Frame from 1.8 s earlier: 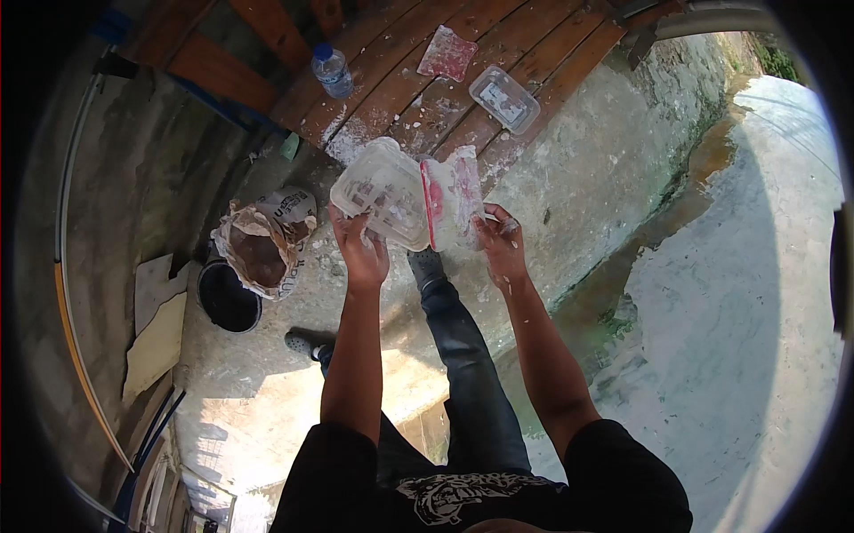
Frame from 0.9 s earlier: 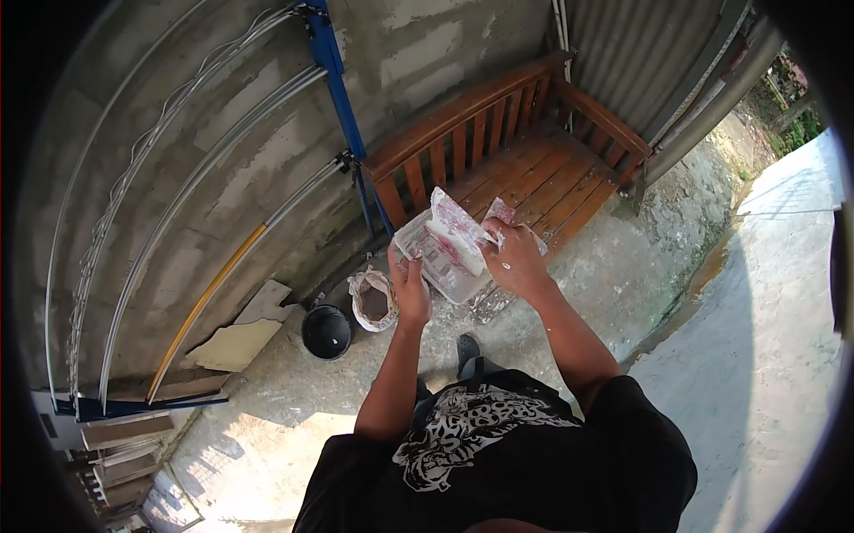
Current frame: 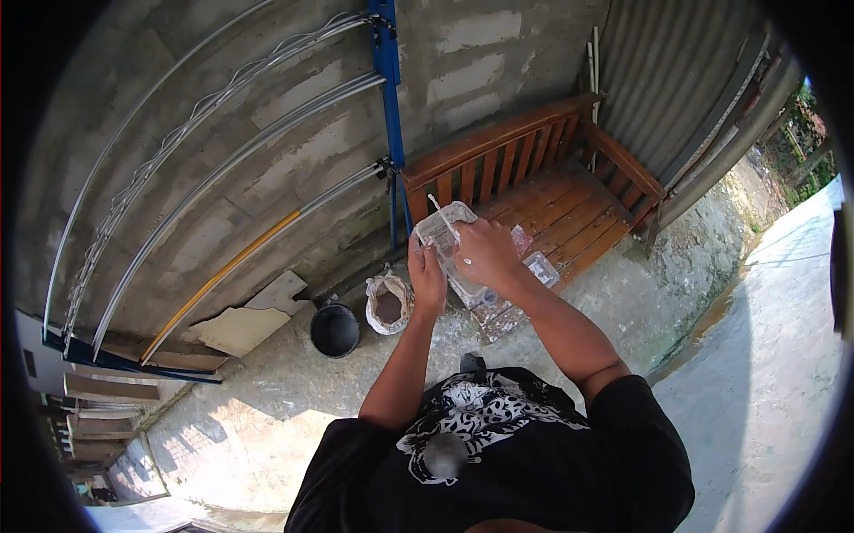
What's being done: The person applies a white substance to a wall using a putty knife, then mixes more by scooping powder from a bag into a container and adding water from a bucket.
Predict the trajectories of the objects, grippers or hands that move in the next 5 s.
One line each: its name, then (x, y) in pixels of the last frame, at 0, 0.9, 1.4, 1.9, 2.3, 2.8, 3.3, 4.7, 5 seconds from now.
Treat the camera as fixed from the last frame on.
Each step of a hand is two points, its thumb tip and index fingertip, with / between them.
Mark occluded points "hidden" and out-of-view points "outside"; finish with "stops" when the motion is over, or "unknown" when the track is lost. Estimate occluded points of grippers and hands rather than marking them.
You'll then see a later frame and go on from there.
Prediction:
clear rectangular plastic container: (450, 249) (456, 258) (449, 247) (452, 255) (452, 255) (438, 261) (422, 247) (389, 234) (390, 237)
large red putty scraper coated in white: (444, 220) (463, 183) (460, 185) (428, 197) (425, 200) (413, 222) (416, 252) (482, 268) (475, 209)
left hand: (431, 243)/(431, 225) (421, 241)/(424, 223) (415, 229)/(418, 210) (415, 229)/(417, 209) (408, 226)/(414, 209) (386, 225)/(412, 210) (382, 234)/(405, 220) (339, 235)/(359, 221) (340, 231)/(351, 219)
right hand: (462, 249)/(462, 235) (485, 207)/(489, 194) (468, 209)/(474, 200) (447, 219)/(459, 198) (442, 222)/(461, 201) (431, 246)/(446, 219) (443, 264)/(445, 233) (506, 271)/(487, 256) (506, 225)/(499, 194)

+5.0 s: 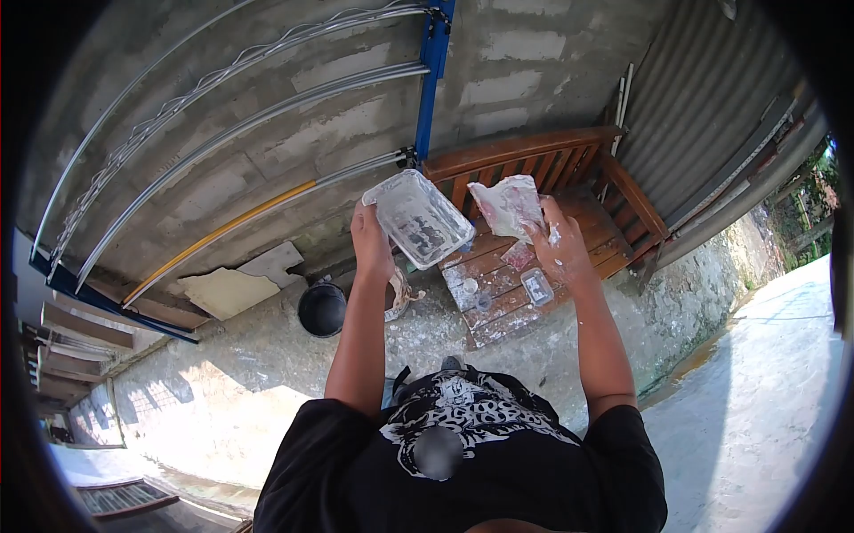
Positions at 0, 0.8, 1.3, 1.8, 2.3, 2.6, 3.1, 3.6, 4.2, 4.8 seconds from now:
clear rectangular plastic container: (418, 219) (431, 228) (410, 228) (389, 217) (398, 228) (411, 230) (410, 223) (418, 235) (446, 297) (444, 301)
large red putty scraper coated in white: (507, 207) (478, 224) (460, 235) (426, 240) (483, 235) (475, 227) (466, 246) (516, 273) (506, 305) (500, 303)
left hand: (369, 202)/(382, 193) (383, 209)/(398, 200) (370, 217)/(383, 207) (349, 219)/(363, 207) (353, 224)/(365, 215) (372, 221)/(386, 211) (367, 213)/(382, 202) (382, 221)/(394, 213) (423, 283)/(430, 281) (419, 290)/(427, 288)
right hand: (534, 227)/(532, 196) (453, 199)/(456, 195) (466, 218)/(452, 211) (456, 258)/(435, 247) (508, 258)/(501, 243) (489, 231)/(484, 221) (478, 248)/(473, 234) (524, 280)/(524, 273) (508, 313)/(510, 310) (479, 295)/(482, 285)

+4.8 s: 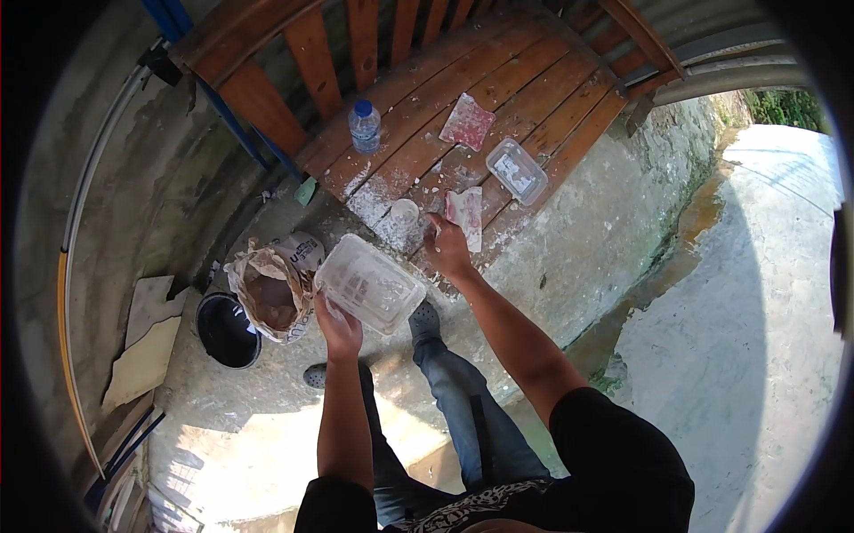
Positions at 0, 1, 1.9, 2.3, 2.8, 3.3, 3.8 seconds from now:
clear rectangular plastic container: (370, 284) (273, 371) (272, 364) (264, 363) (265, 359) stops
small white plastic scoop cup: (404, 213) (270, 294) hidden hidden hidden hidden hidden
left hand: (318, 290)/(330, 272) (246, 394)/(245, 372) (253, 386)/(252, 370) (243, 384)/(244, 367) (242, 381)/(244, 363) (244, 379)/(246, 361) (241, 373)/(245, 355)
right hand: (429, 237)/(428, 213) (289, 304)/(284, 288) (280, 299)/(278, 291) stops

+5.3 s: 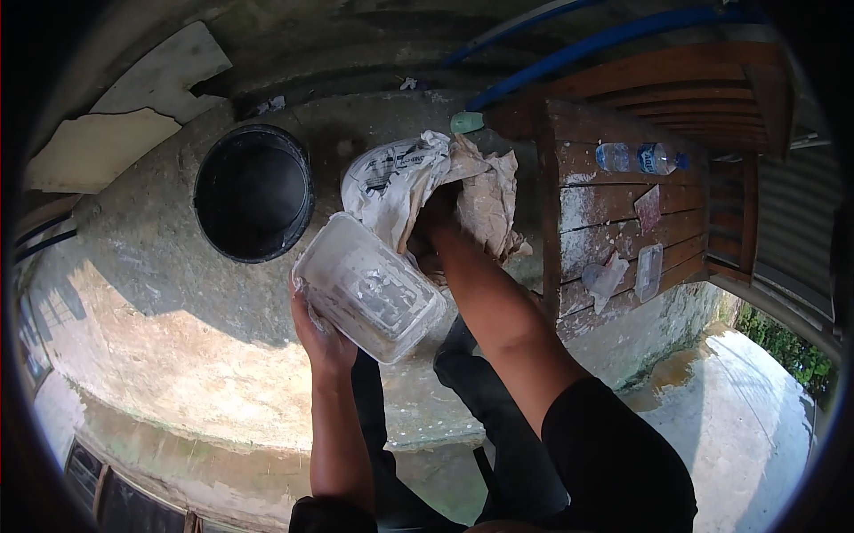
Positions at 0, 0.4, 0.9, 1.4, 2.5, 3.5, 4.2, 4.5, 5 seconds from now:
clear rectangular plastic container: (368, 288) (372, 296) (361, 319) (381, 441) (354, 324) (353, 317) (360, 309) (382, 349) hidden
small white plastic scoop cup: hidden hidden hidden (526, 269) hidden hidden (443, 202) (533, 280) hidden
left hand: (295, 288)/(317, 259) (301, 296)/(315, 267) (286, 321)/(302, 288) (256, 441)/(273, 389) (287, 329)/(299, 297) (282, 319)/(295, 285) (285, 309)/(303, 276) (282, 341)/(303, 298) unknown
right hand: (420, 199)/(427, 189) (425, 201)/(434, 191) (435, 213)/(439, 213) (515, 322)/(547, 295) (408, 215)/(416, 195) (418, 197)/(425, 173) (457, 231)/(466, 219) (510, 334)/(551, 286) unknown

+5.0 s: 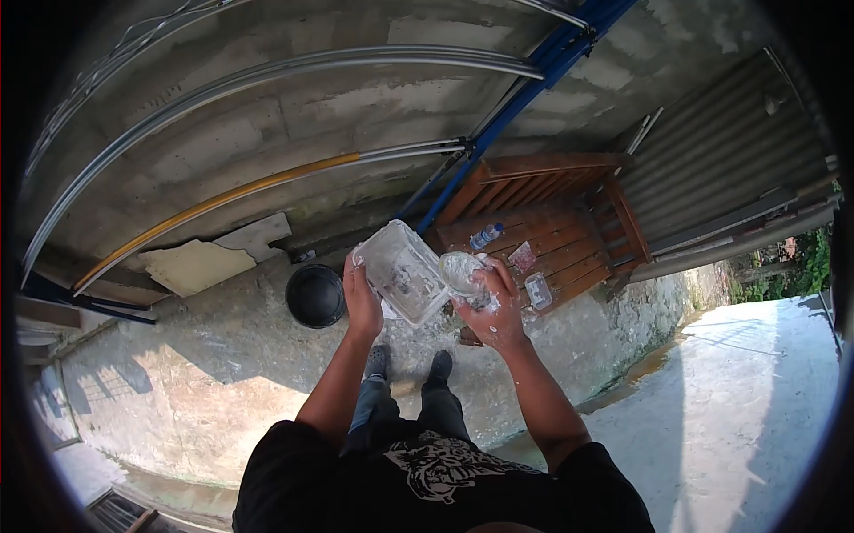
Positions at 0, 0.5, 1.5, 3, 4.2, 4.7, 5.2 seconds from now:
clear rectangular plastic container: (403, 273) (438, 288) (462, 309) (465, 304) (462, 314) (446, 296) (459, 302)
small white plastic scoop cup: (463, 276) (496, 294) (525, 296) (520, 301) (506, 297) (500, 327) (495, 280)
left hand: (358, 261)/(368, 245) (388, 254)/(406, 238) (408, 274)/(428, 255) (415, 268)/(436, 250) (414, 275)/(436, 258) (396, 264)/(417, 246) (410, 267)/(431, 251)
right hand: (458, 302)/(475, 277) (507, 327)/(499, 269) (532, 334)/(522, 283) (527, 323)/(514, 271) (514, 332)/(499, 274) (517, 348)/(503, 289) (498, 306)/(504, 249)

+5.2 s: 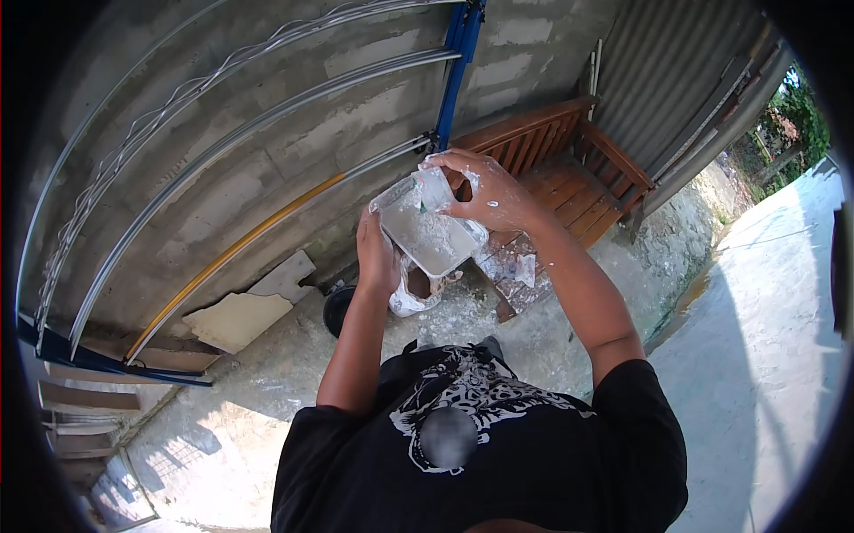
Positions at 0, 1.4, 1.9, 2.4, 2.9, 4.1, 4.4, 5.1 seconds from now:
clear rectangular plastic container: (426, 227) (417, 228) (393, 260) (390, 307) (390, 323) (391, 316) stops
small white plastic scoop cup: (434, 189) (451, 177) (419, 226) (424, 281) hidden hidden hidden hidden
left hand: (376, 208)/(392, 196) (371, 222)/(382, 209) (359, 270)/(362, 257) (368, 319)/(369, 310) (372, 335)/(370, 331) (372, 327)/(371, 322) stops
right hand: (446, 210)/(429, 165) (455, 197)/(451, 159) (426, 242)/(420, 207) (422, 285)/(426, 270) (417, 292)/(421, 285) (417, 283)/(422, 276) (423, 272)/(415, 275) (414, 282)/(410, 286)

